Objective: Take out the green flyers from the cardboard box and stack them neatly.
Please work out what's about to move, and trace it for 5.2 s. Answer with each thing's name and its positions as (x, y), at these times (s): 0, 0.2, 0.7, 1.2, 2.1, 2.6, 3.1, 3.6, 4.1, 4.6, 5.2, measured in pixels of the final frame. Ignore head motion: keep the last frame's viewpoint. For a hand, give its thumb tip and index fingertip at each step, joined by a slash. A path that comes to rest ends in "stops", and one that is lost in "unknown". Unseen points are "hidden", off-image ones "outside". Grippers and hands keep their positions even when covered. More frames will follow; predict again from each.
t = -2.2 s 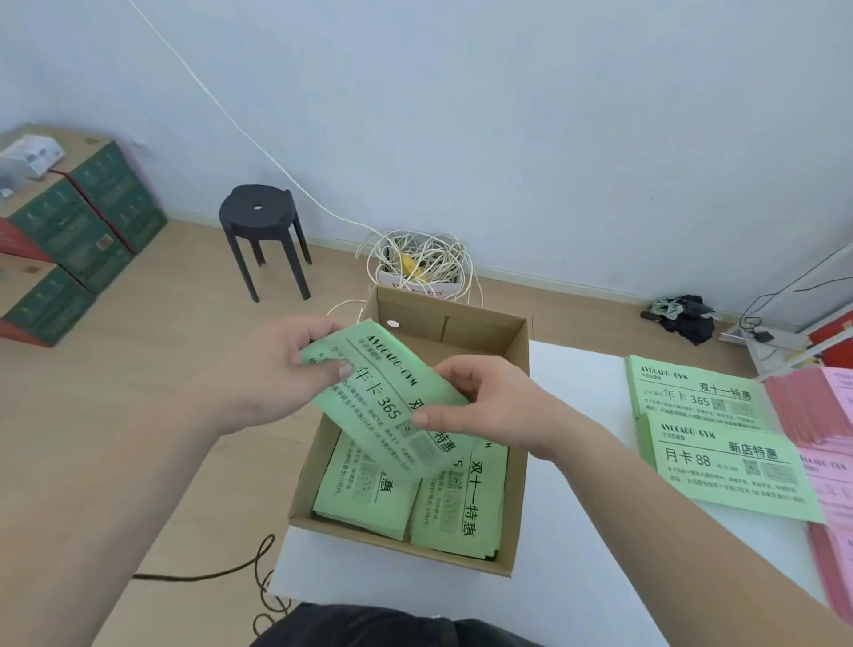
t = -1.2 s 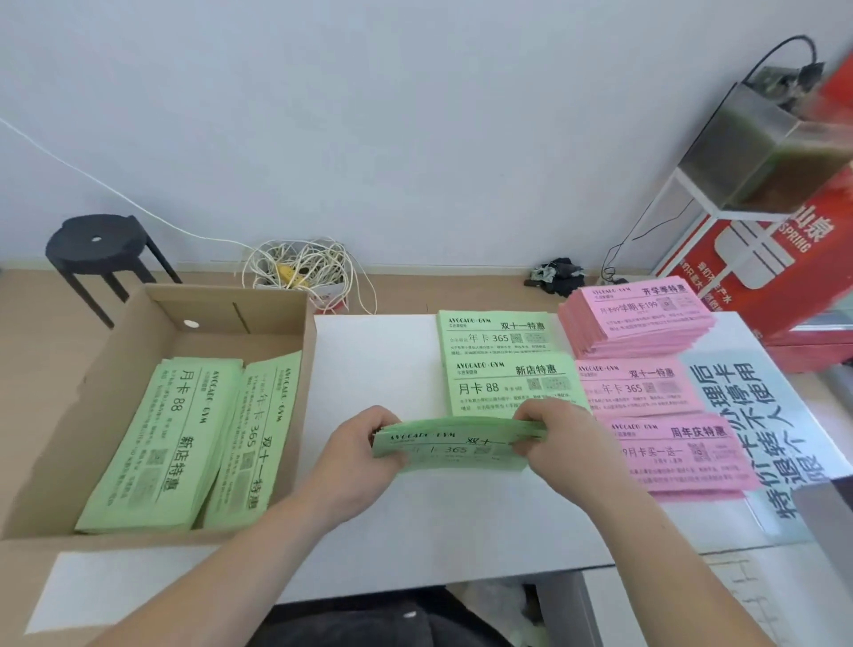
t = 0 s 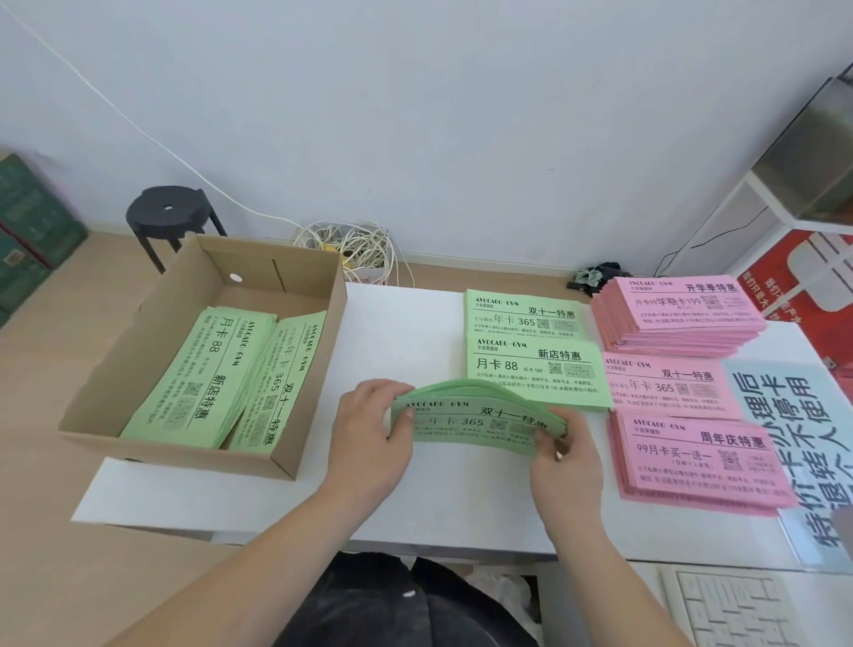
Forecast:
first bunch of green flyers: (477, 415) (476, 423) (477, 429) (474, 425) (462, 411) (460, 409) (474, 377) (519, 311) (519, 310) (520, 311) (525, 317)
left hand: (404, 405)/(411, 386) (403, 413)/(405, 400) (420, 399)/(396, 390) (411, 357)/(413, 394) (388, 406)/(389, 385) (389, 409)/(390, 390) (386, 371)/(397, 365) (457, 296)/(463, 294) (471, 295)/(475, 294) (457, 316)/(472, 303) (465, 316)/(480, 298)
right hand: (541, 437)/(540, 413) (536, 440)/(544, 418) (540, 402)/(538, 409) (495, 429)/(537, 406) (533, 425)/(529, 404) (527, 427)/(521, 404) (548, 394)/(542, 378) (588, 298)/(567, 287) (551, 302)/(568, 300) (504, 289)/(492, 272) (510, 296)/(490, 285)

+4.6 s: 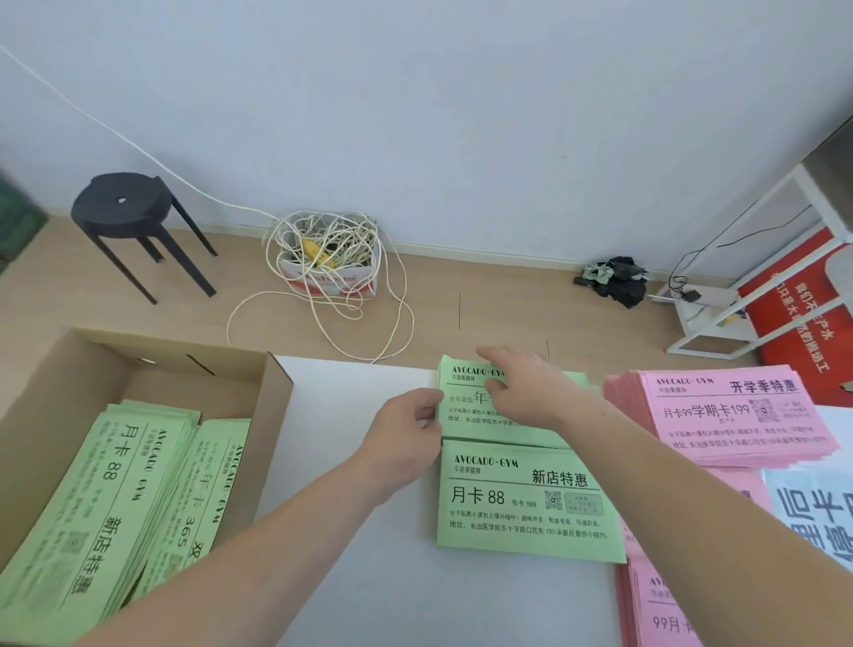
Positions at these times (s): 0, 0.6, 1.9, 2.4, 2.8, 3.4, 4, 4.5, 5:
second bunch of green flyers: (197, 507) (197, 507) (221, 538) (201, 547) (143, 565) (267, 466) (454, 626) (455, 599) (436, 627)
left hand: (429, 424)/(449, 402) (438, 426)/(460, 396) (200, 478)/(239, 420) (153, 497)/(180, 473) (82, 491)/(76, 487) (129, 450)/(133, 399) outside/(353, 633) (351, 629)/(359, 591) (346, 624)/(357, 620)
right hand: (493, 380)/(479, 348) (500, 384)/(476, 362) (232, 451)/(230, 418) (231, 440)/(225, 414) (149, 487)/(130, 475) (323, 530)/(320, 515) outside outside/(527, 641) outside/(463, 618)

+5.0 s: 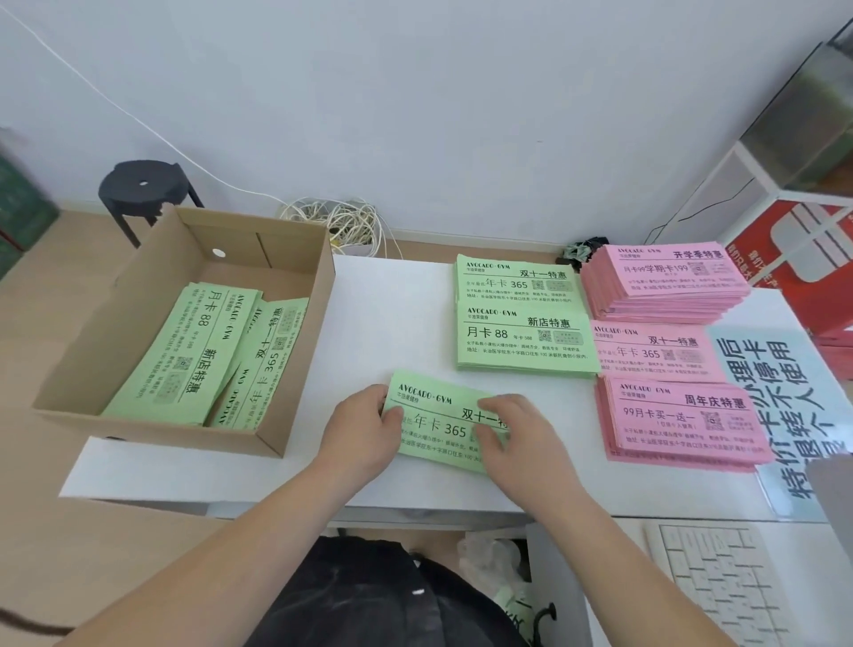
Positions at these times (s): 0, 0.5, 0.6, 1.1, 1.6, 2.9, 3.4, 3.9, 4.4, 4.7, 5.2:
second bunch of green flyers: (460, 427) (481, 425) (479, 424) (464, 424) (481, 418) (476, 417) (466, 417) (470, 417) (482, 420) (486, 420) (494, 419)
left hand: (395, 408)/(402, 407) (439, 446)/(443, 427) (444, 450)/(438, 428) (381, 438)/(392, 449) (455, 450)/(454, 460) (448, 438)/(435, 420) (388, 427)/(396, 411) (420, 429)/(396, 405) (464, 430)/(454, 413) (471, 439)/(458, 430) (454, 431)/(457, 436)
right hand: (481, 423)/(482, 396) (458, 402)/(470, 446) (453, 409)/(474, 450) (485, 410)/(501, 445) (468, 399)/(491, 444) (457, 412)/(479, 443) (480, 411)/(492, 439) (478, 411)/(485, 439) (489, 414)/(497, 442) (469, 411)/(478, 438) (481, 410)/(484, 434)

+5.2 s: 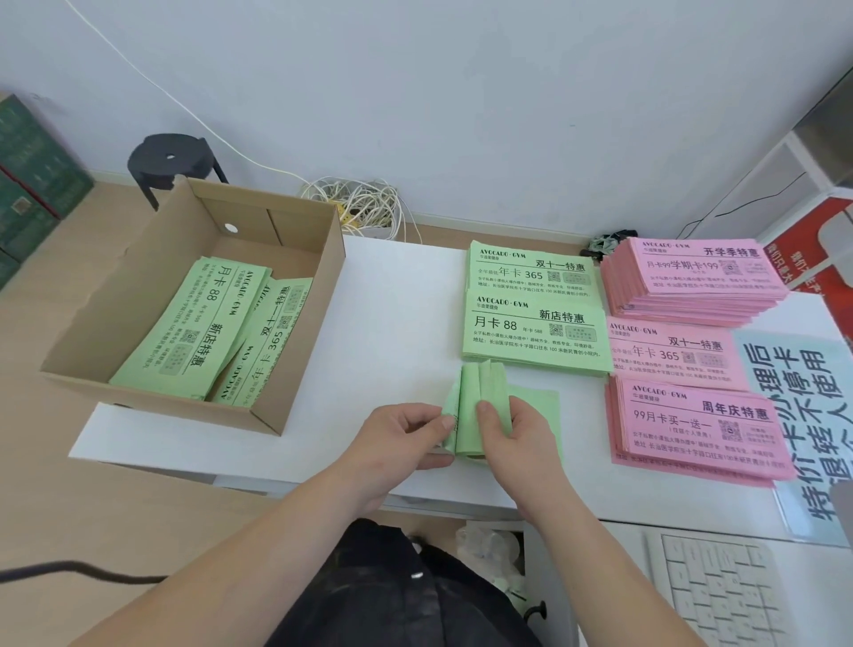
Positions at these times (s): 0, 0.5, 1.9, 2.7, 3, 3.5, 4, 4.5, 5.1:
second bunch of green flyers: (494, 412) (513, 405) (507, 404) (506, 405) (511, 408) (515, 396) (534, 399) (523, 392) (515, 423)
single green flyer: hidden (461, 408) (373, 398) (373, 398) (373, 398) (373, 398) (373, 398) (373, 398) hidden
single green flyer: hidden hidden hidden hidden hidden hidden (470, 400) (456, 357) (389, 418)
left hand: (451, 421)/(455, 426) (423, 409)/(429, 420) (492, 443)/(487, 432) (436, 422)/(435, 427) (479, 428)/(467, 432) (512, 426)/(486, 431) (430, 400)/(412, 402) (421, 364)/(422, 358) (364, 380)/(394, 376)
right hand: (482, 401)/(484, 426) (523, 392)/(524, 418) (489, 403)/(514, 436) (528, 388)/(537, 420) (493, 404)/(520, 434) (503, 395)/(506, 415) (540, 398)/(545, 409) (524, 390)/(531, 395) (444, 424)/(473, 360)

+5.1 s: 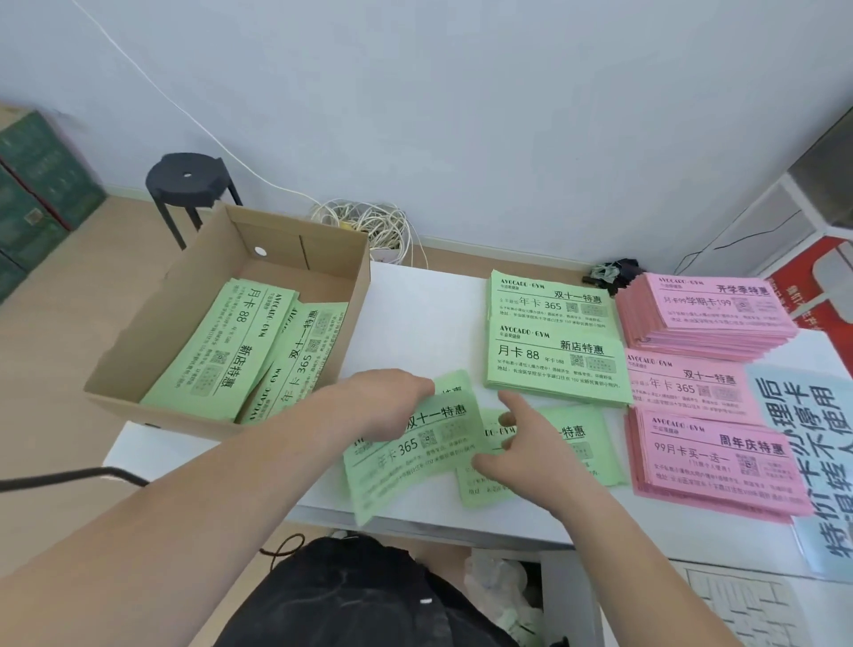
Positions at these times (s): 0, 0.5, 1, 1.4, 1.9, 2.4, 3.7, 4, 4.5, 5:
second bunch of green flyers: (544, 454) (544, 454) (544, 454) (544, 454) (546, 441) (548, 432) (505, 393) (503, 382) (508, 395) (508, 390)
single green flyer: (416, 444) (411, 437) (432, 389) (543, 440) (536, 482) (533, 453) hidden hidden hidden hidden
left hand: (393, 406)/(421, 402) (390, 438)/(390, 391) (403, 360)/(405, 354) (503, 425)/(511, 405) (493, 479)/(481, 406) (475, 427)/(496, 414) (433, 393)/(437, 382) (430, 388)/(434, 385) (444, 396)/(451, 369) (441, 392)/(446, 380)
right hand: (474, 453)/(499, 388) (437, 435)/(462, 399) (491, 396)/(508, 366) (599, 419)/(602, 420) (575, 449)/(594, 422) (582, 451)/(600, 408) (560, 421)/(570, 403) (563, 415)/(559, 398) (561, 428)/(568, 396) (558, 375)/(563, 388)

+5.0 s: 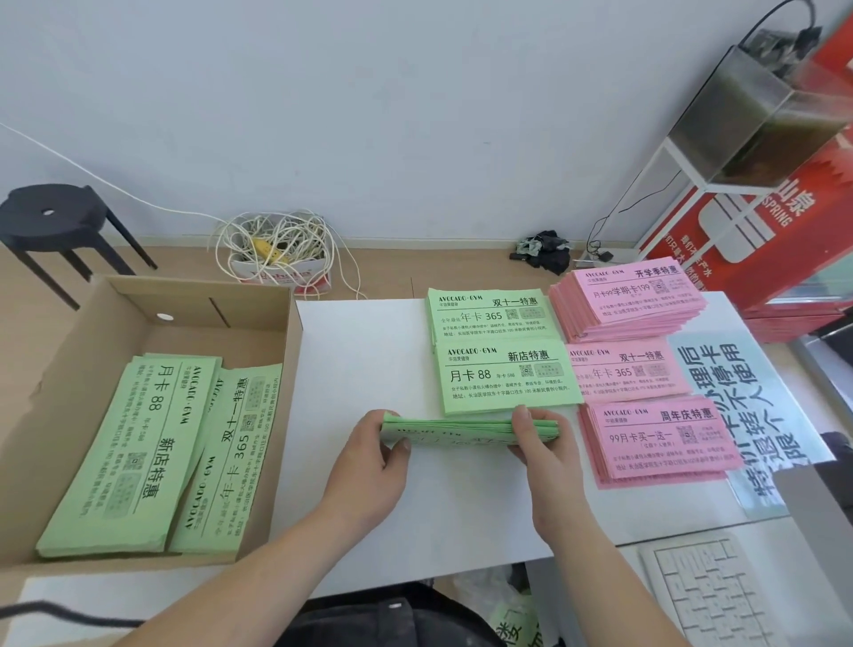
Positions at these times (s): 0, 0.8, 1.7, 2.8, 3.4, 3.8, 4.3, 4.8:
second bunch of green flyers: (469, 431) (490, 308) (488, 312) stops
third bunch of green flyers: (229, 458) (229, 458) (229, 458) (240, 461) (235, 463) (205, 461) (228, 426) (220, 421)
left hand: (400, 440)/(404, 427) (434, 315)/(437, 311) (437, 322)/(436, 303) (216, 390)/(238, 360) (201, 415)/(198, 408) (166, 419)/(162, 403) (198, 396)/(212, 377) (190, 390)/(196, 389)
right hand: (515, 409)/(520, 413) (554, 311)/(538, 288) (484, 302)/(467, 282) (258, 352)/(251, 314) (271, 374)/(243, 336) (175, 387)/(192, 360) (240, 346)/(232, 330) (213, 358)/(212, 344)

